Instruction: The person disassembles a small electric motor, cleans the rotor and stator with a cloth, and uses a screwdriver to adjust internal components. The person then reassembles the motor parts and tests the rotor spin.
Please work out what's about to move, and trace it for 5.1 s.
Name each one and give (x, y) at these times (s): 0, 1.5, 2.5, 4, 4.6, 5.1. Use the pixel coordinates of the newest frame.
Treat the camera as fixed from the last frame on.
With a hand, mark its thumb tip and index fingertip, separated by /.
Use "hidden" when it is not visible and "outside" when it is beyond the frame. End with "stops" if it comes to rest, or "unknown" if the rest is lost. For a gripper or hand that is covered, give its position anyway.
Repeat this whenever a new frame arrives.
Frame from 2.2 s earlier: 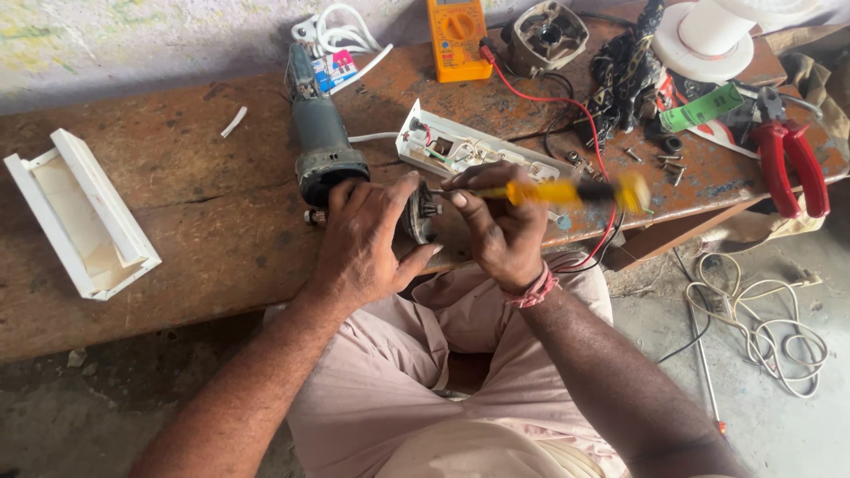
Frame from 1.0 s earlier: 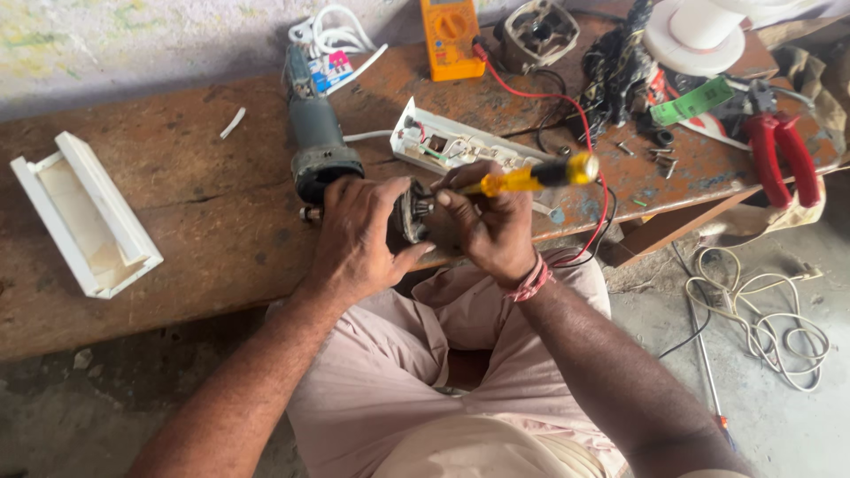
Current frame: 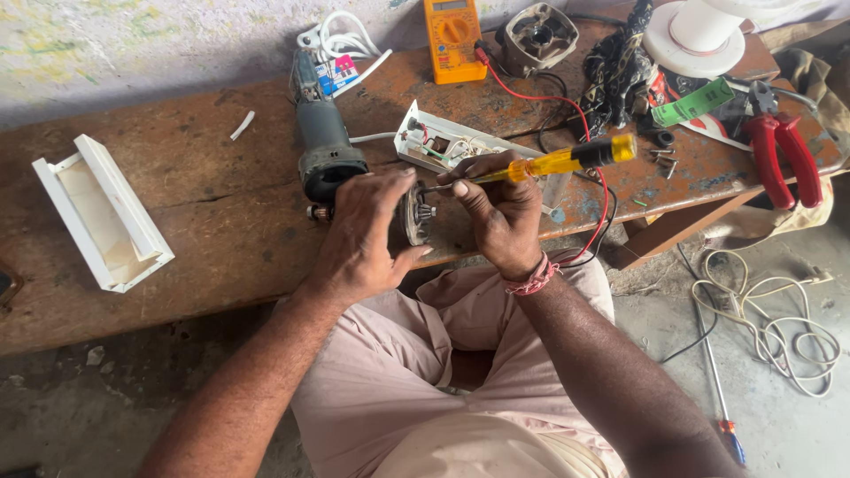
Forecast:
yellow-handled screwdriver: (534, 167) (541, 159) (538, 163) (538, 184) (535, 194) (525, 190)
right hand: (459, 188)/(469, 176) (460, 187)/(470, 177) (465, 182)/(473, 173) (455, 195)/(462, 185) (455, 195)/(462, 188) (448, 200)/(455, 191)

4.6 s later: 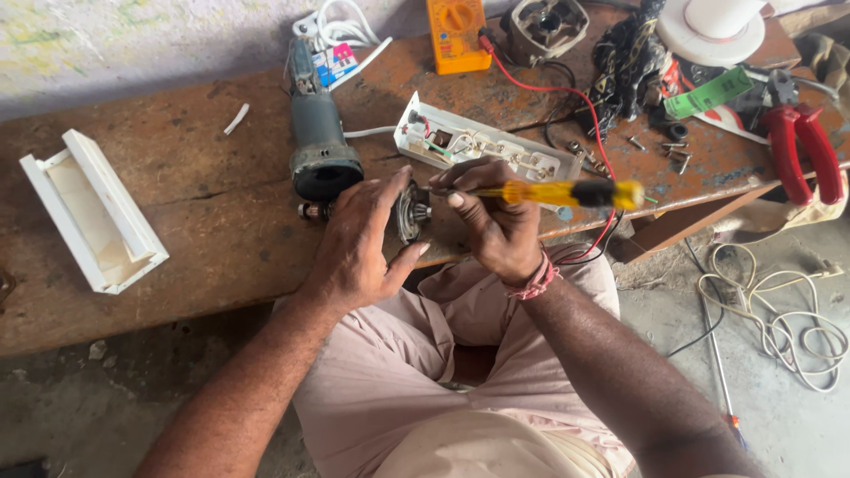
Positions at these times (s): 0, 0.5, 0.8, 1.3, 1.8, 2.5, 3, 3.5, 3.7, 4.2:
yellow-handled screwdriver: (538, 193) (528, 188) (529, 188) (529, 191) (532, 188) (529, 144) (530, 207) (517, 249) (515, 246) (522, 241)
motor rotor with round end plate and gear: (397, 212) (394, 212) (395, 212) (396, 214) (393, 214) (399, 206) (397, 200) stops
left hand: (422, 247)/(403, 169) (423, 248)/(401, 170) (421, 246)/(400, 169) (422, 251)/(406, 182) (424, 249)/(403, 177) (424, 245)/(402, 172) (427, 236)/(395, 157) stops
right hand: (454, 193)/(462, 187) (447, 199)/(454, 189) (446, 197)/(453, 188) (448, 193)/(456, 186) (453, 190)/(456, 190) (446, 182)/(451, 180) (452, 211)/(460, 201) (458, 231)/(454, 232) (453, 225)/(454, 224) (462, 231)/(454, 232)

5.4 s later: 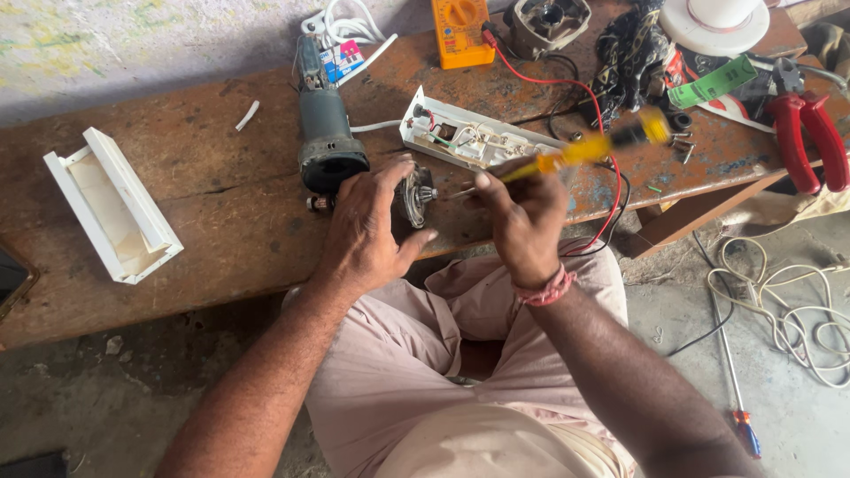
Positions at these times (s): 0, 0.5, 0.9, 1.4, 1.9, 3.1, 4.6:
yellow-handled screwdriver: (564, 157) (546, 195) (546, 198) (535, 208) (545, 216) (540, 190) (545, 178)
right hand: (483, 179)/(492, 177) (465, 200)/(474, 193) (463, 207)/(474, 202) (453, 208)/(468, 203) (457, 215)/(473, 208) (453, 195)/(457, 185) (451, 195)/(451, 184)

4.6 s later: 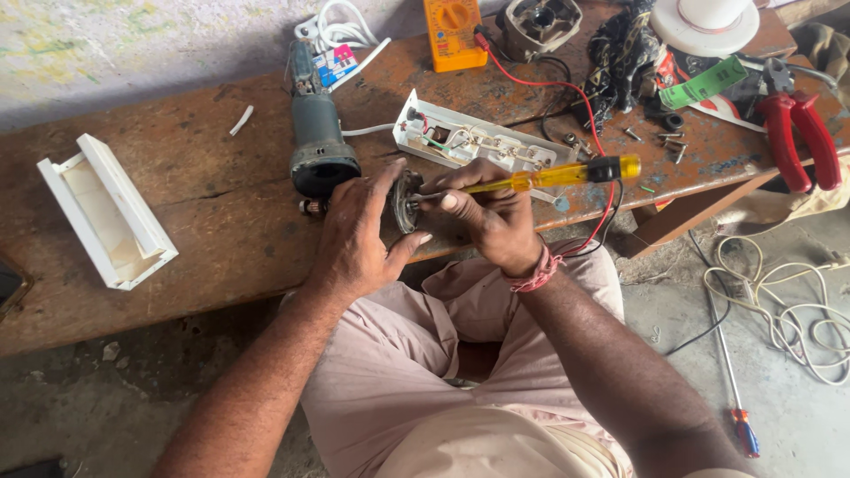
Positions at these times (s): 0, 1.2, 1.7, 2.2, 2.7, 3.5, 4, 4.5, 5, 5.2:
yellow-handled screwdriver: (534, 179) (528, 176) (529, 175) (572, 123) (685, 56) (662, 68) stops
dark patterned rag: (622, 60) (622, 60) (622, 60) (622, 60) (622, 60) (694, 8) (412, 196) (415, 198) stops
right hand: (440, 197)/(440, 187) (445, 183)/(447, 179) (446, 183)/(449, 178) (487, 171)/(482, 168) (700, 90)/(721, 85) (721, 13)/outside (431, 217)/(403, 186) (423, 194)/(431, 183) (419, 212)/(419, 197) (422, 194)/(426, 179)

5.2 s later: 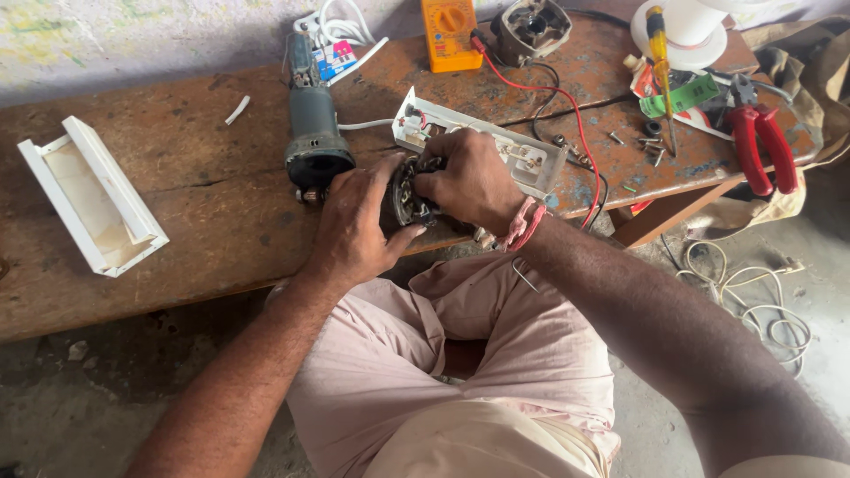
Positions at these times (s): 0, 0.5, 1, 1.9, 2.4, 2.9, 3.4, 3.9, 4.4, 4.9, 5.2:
dark patterned rag: (422, 190) (500, 192) (572, 142) (561, 262) (415, 180) (421, 186) (420, 182) (409, 198) (420, 184) (439, 213) (422, 181)
small black plastic piece: hidden hidden (533, 197) (604, 40) stops
left hand: (425, 231)/(400, 153) (425, 232)/(402, 150) (544, 236)/(515, 179) (560, 89)/(560, 10) (414, 243)/(394, 153) (421, 241)/(398, 162) (414, 241)/(397, 161) (422, 248)/(396, 163) (420, 243)/(401, 158) (423, 243)/(399, 162) (410, 236)/(403, 161)
right hand: (426, 184)/(430, 170) (509, 206)/(504, 184) (589, 158)/(590, 126) (585, 262)/(592, 242) (431, 221)/(422, 199) (424, 185)/(430, 174) (422, 219)/(414, 202) (416, 215)/(414, 200) (423, 218)/(415, 200) (446, 178)/(453, 171) (418, 209)/(431, 186)

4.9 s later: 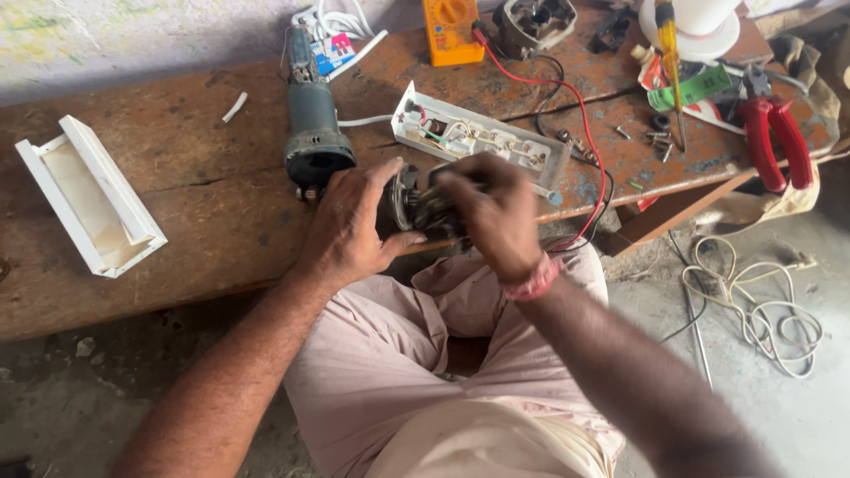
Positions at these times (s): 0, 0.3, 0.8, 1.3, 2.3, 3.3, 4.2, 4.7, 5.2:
dark patterned rag: (438, 212) (422, 179) (429, 217) (392, 157) (442, 200) (439, 202) (413, 198) (434, 183) (423, 192)
right hand: (445, 176)/(452, 169) (418, 209)/(430, 185) (449, 223)/(456, 229) (409, 193)/(418, 181) (477, 205)/(474, 195) (441, 239)/(425, 221) (432, 207)/(417, 194) (443, 177)/(454, 170) (430, 195)/(423, 188)

